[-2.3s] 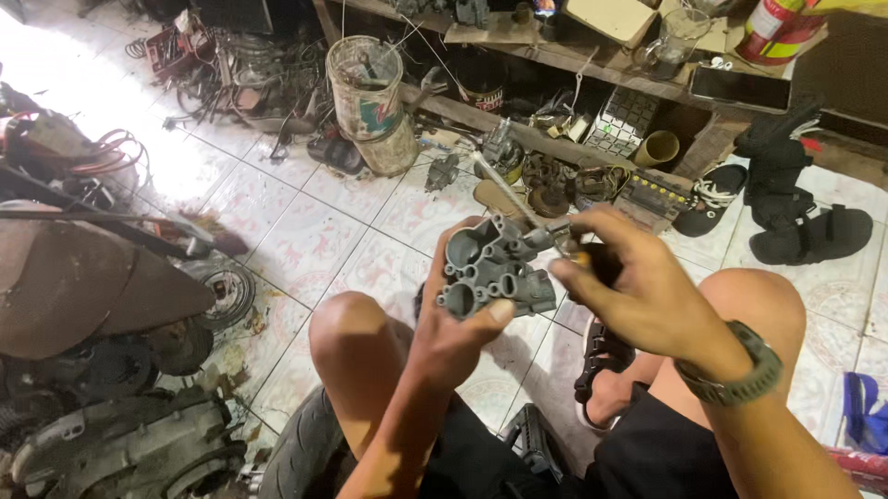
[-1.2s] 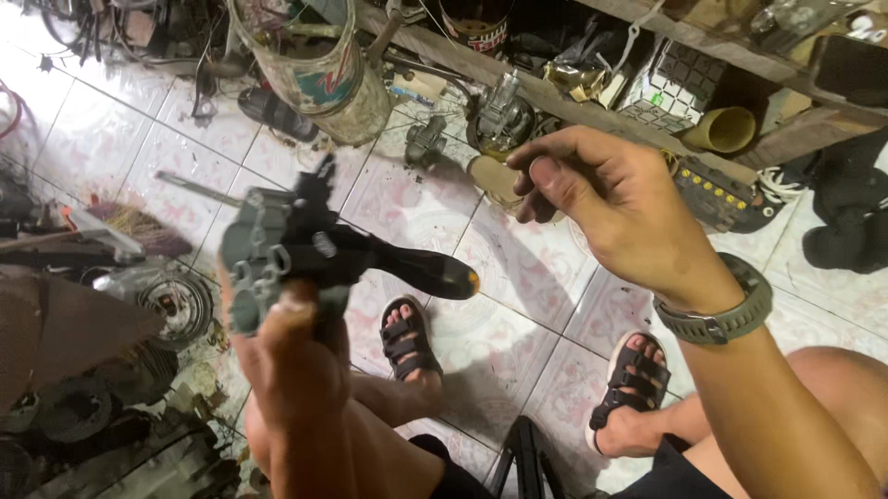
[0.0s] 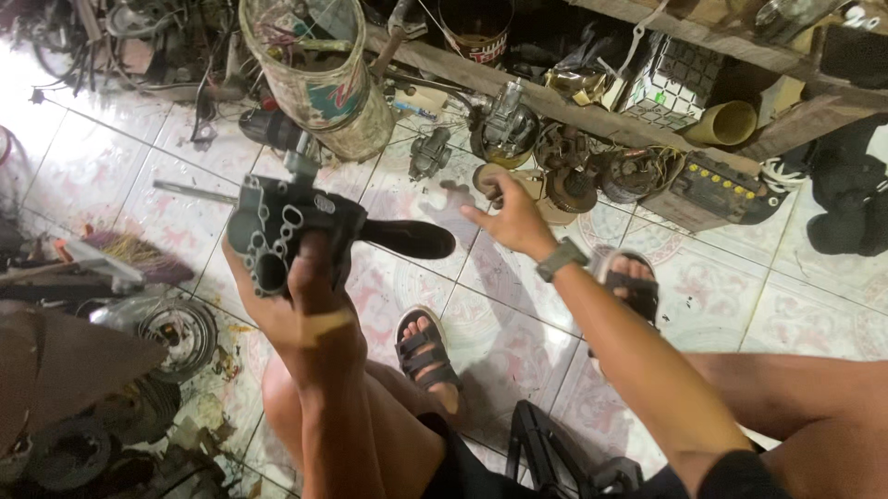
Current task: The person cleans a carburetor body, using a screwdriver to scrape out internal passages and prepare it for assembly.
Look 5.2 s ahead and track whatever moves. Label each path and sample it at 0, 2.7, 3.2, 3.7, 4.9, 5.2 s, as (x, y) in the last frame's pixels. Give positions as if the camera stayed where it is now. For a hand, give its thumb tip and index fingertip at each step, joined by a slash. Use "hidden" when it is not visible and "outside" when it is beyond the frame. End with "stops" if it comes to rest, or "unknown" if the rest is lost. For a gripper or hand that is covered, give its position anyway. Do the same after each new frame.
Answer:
gray carburetor body with bright machined face: (291, 230) hidden hidden (343, 161) (352, 183) (277, 149)
screwdriver with black and orange handle: (364, 230) hidden hidden (387, 155) (419, 196) (352, 168)
small gray metal carburetor part: (430, 152) (472, 29) (473, 39) hidden hidden hidden
right hand: (462, 215)/(483, 186) (466, 47)/(481, 28) (500, 35)/(479, 36) (486, 49)/(457, 16) (493, 184)/(513, 192) (514, 124)/(509, 132)

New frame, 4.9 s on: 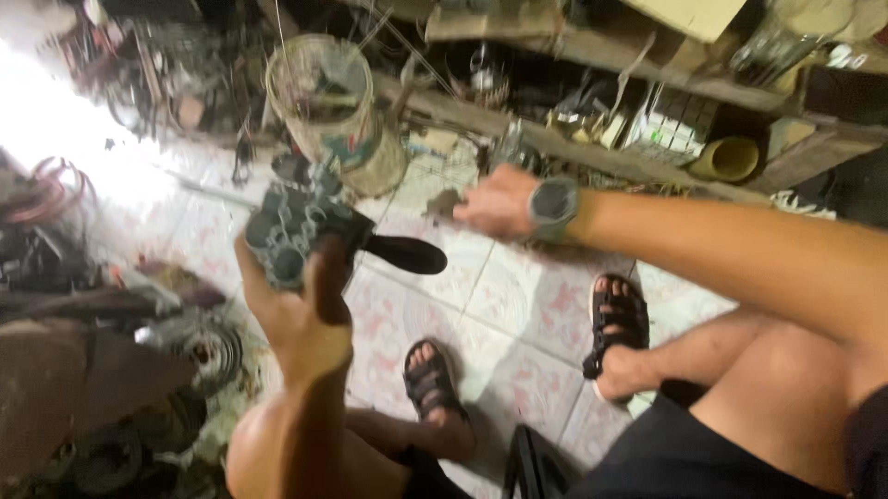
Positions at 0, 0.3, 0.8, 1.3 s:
gray carburetor body with bright machined face: (302, 233) (242, 203) (207, 210) (182, 233)
screwdriver with black and orange handle: (366, 243) (311, 217) (276, 210) (247, 234)
left hand: (324, 242)/(291, 216) (262, 203)/(208, 193) (245, 236)/(224, 214) (190, 236)/(128, 245)
right hand: (474, 221)/(493, 228) (488, 167)/(486, 173) (448, 144)/(431, 119) (442, 142)/(428, 105)

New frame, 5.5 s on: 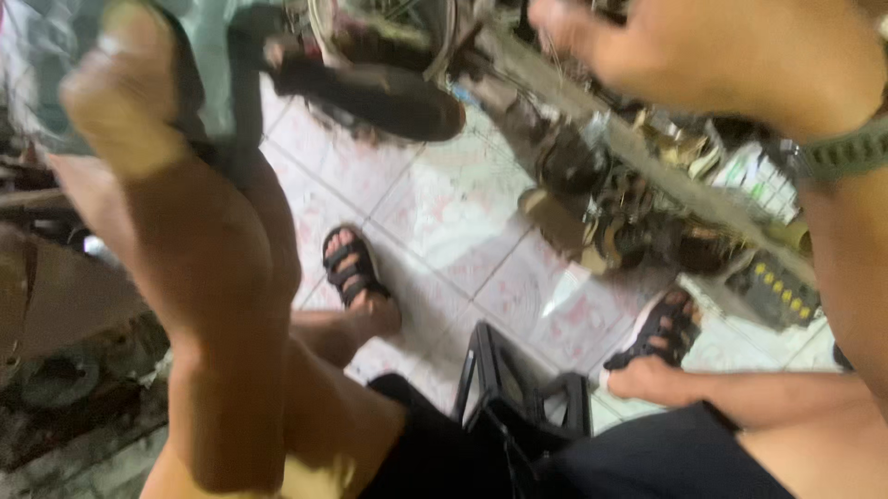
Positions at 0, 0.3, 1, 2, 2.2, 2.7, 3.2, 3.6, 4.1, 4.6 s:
gray carburetor body with bright machined face: (139, 69) (141, 119) outside outside outside outside outside outside outside outside
screwdriver with black and orange handle: (280, 67) (282, 123) outside outside outside outside outside outside outside outside
left hand: (134, 34)/(180, 117) (168, 154)/(40, 95) outside outside outside outside outside outside outside outside

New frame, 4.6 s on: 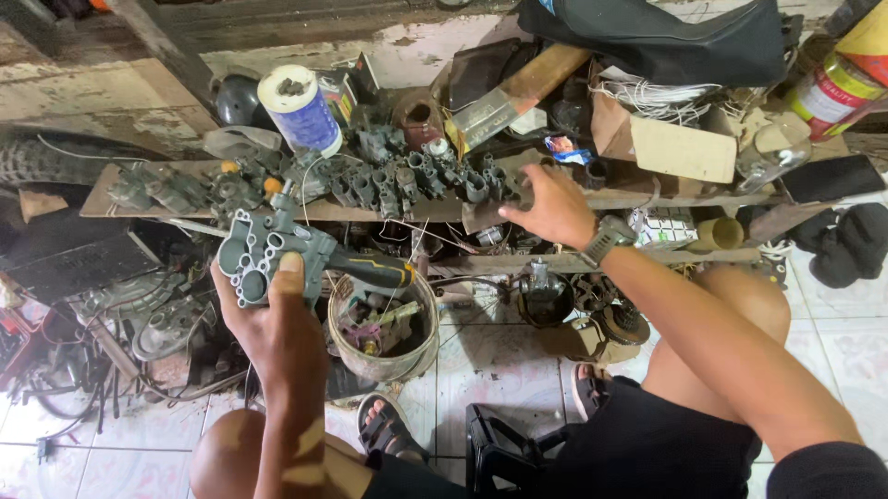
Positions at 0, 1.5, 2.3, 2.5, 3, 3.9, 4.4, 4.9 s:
gray carburetor body with bright machined face: (272, 252) (334, 244) (365, 249) (360, 257) (404, 242) (407, 222) (383, 188) hidden
screwdriver with black and orange handle: (337, 259) (385, 249) (412, 257) (411, 267) (448, 254) hidden hidden (396, 194)
dull gray carburetor body: (480, 182) (512, 186) (527, 212) (521, 216) (513, 220) (498, 193) (454, 173) (465, 180)
left hand: (301, 262)/(265, 241) (346, 255)/(316, 231) (373, 270)/(357, 244) (376, 301)/(374, 266) (421, 262)/(388, 235) (405, 242)/(410, 244) (370, 190)/(412, 188) (419, 222)/(415, 203)
right hand: (502, 220)/(523, 184) (522, 232)/(523, 161) (529, 263)/(528, 191) (529, 264)/(522, 193) (521, 261)/(510, 198) (483, 246)/(514, 168) (434, 221)/(469, 150) (453, 219)/(493, 165)

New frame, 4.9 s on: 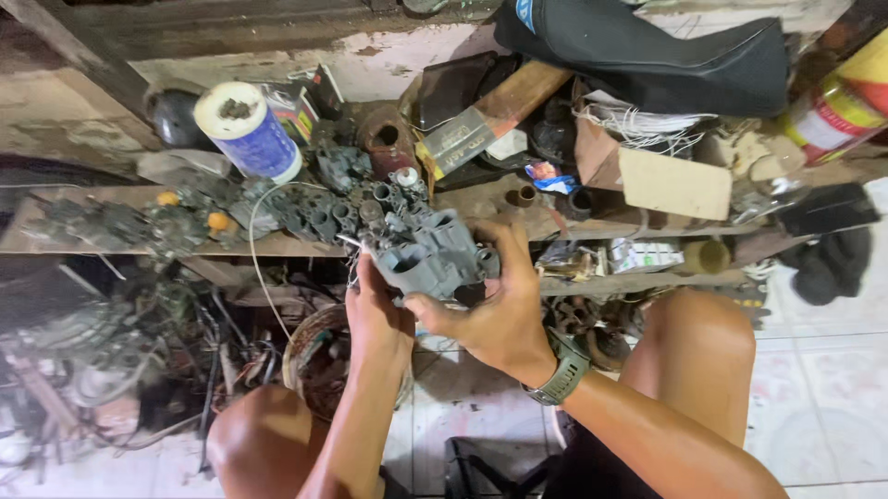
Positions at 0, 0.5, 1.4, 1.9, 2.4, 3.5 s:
screwdriver with black and orange handle: (355, 243) (385, 253) (539, 330) (525, 298) hidden hidden
dull gray carburetor body: (430, 256) (456, 279) (434, 299) (414, 297) (418, 273) (415, 261)
left hand: (382, 276)/(378, 249) (395, 262)/(417, 272) (396, 262)/(433, 266) (378, 264)/(398, 275) (385, 257)/(390, 250) (385, 248)/(378, 225)
right hand: (417, 305)/(464, 233) (427, 327)/(488, 256) (400, 341)/(462, 258) (395, 374)/(416, 265) (449, 321)/(423, 222) (458, 288)/(430, 233)

